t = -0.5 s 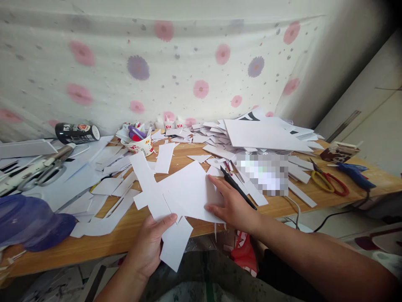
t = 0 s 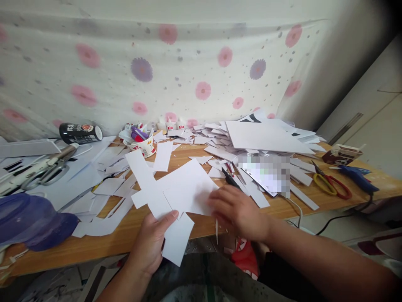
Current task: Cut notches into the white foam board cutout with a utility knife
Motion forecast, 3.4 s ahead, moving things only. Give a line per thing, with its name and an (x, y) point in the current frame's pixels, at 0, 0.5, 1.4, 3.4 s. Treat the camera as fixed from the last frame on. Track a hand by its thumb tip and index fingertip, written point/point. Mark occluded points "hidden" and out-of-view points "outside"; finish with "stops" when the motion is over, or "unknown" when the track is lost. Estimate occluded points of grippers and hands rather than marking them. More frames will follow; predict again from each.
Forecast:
white foam board cutout: (171, 201) (159, 199) stops
left hand: (180, 209)/(177, 202) (169, 209)/(164, 200) (169, 209)/(163, 202) (166, 213)/(162, 206)
right hand: (218, 209)/(207, 202) (269, 179)/(262, 179) (280, 189)/(271, 178) (267, 187)/(270, 168)

